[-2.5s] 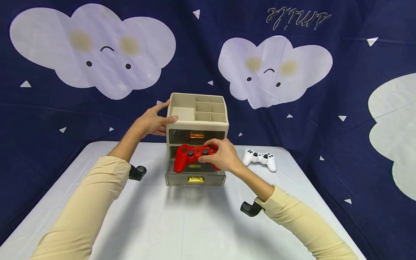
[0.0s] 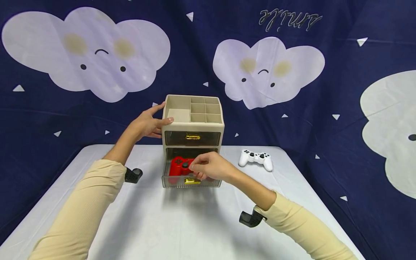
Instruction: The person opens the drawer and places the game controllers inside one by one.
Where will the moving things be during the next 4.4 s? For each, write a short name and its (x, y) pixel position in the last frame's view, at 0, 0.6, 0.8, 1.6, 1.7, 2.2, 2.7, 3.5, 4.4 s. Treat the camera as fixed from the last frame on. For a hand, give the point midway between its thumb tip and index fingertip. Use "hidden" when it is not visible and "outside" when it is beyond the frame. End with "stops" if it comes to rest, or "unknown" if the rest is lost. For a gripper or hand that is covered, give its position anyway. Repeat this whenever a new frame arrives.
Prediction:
translucent drawer with gold handle: (192, 175) (192, 175) (192, 175) (192, 175) (192, 174) (190, 170) (191, 166) (191, 161) (192, 154)
right hand: (190, 171) (196, 191) (197, 191) (197, 188) (197, 188) (195, 182) (194, 175) (195, 165) (195, 156)

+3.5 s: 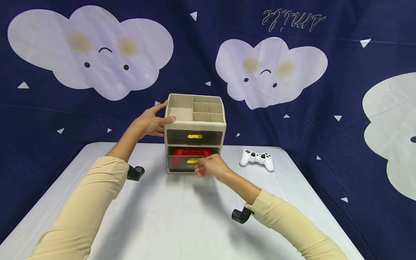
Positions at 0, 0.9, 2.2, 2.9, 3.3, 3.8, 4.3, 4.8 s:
translucent drawer with gold handle: (188, 170) (188, 170) (192, 167) (192, 171) (192, 176) (192, 180) (190, 184) (190, 186)
right hand: (196, 164) (196, 155) (195, 169) (196, 175) (196, 181) (196, 188) (195, 194) (194, 197)

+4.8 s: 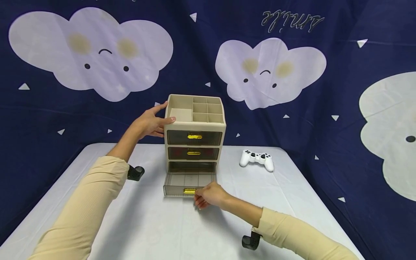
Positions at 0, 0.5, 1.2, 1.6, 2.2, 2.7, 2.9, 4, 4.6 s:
right hand: (195, 197) (196, 197) (198, 196) (205, 181) (226, 158) (244, 147) (252, 145) (266, 152) (265, 155)

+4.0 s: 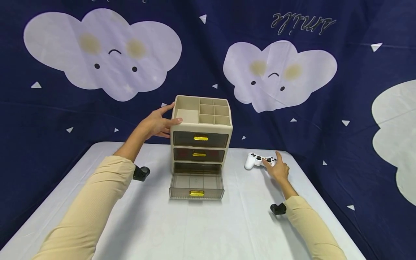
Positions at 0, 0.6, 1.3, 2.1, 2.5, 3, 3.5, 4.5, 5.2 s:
white game controller: (263, 160) (263, 161) (261, 164) (262, 166) (261, 167) (262, 162) (262, 155) (249, 166) (233, 173)
right hand: (272, 156) (271, 158) (269, 161) (267, 164) (267, 166) (267, 161) (265, 155) (249, 160) (233, 168)

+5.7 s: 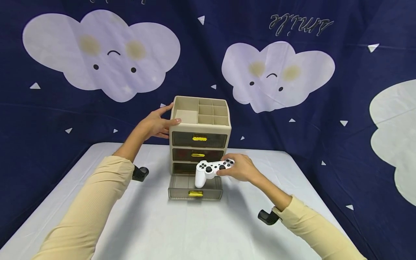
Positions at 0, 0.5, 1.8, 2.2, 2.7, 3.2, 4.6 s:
white game controller: (215, 168) (203, 171) (194, 175) (194, 177) (195, 178) (195, 178) (197, 171)
right hand: (220, 168) (206, 170) (198, 176) (199, 178) (199, 179) (200, 178) (197, 201)

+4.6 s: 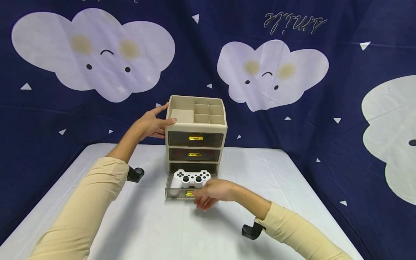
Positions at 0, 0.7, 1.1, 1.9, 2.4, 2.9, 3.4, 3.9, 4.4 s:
translucent drawer with gold handle: (192, 188) (192, 188) (192, 187) (192, 184) (192, 180) (192, 175) (193, 172) (193, 169) (193, 168)
right hand: (194, 200) (196, 199) (197, 197) (196, 191) (194, 185) (195, 179) (196, 175) (196, 172) (196, 169)

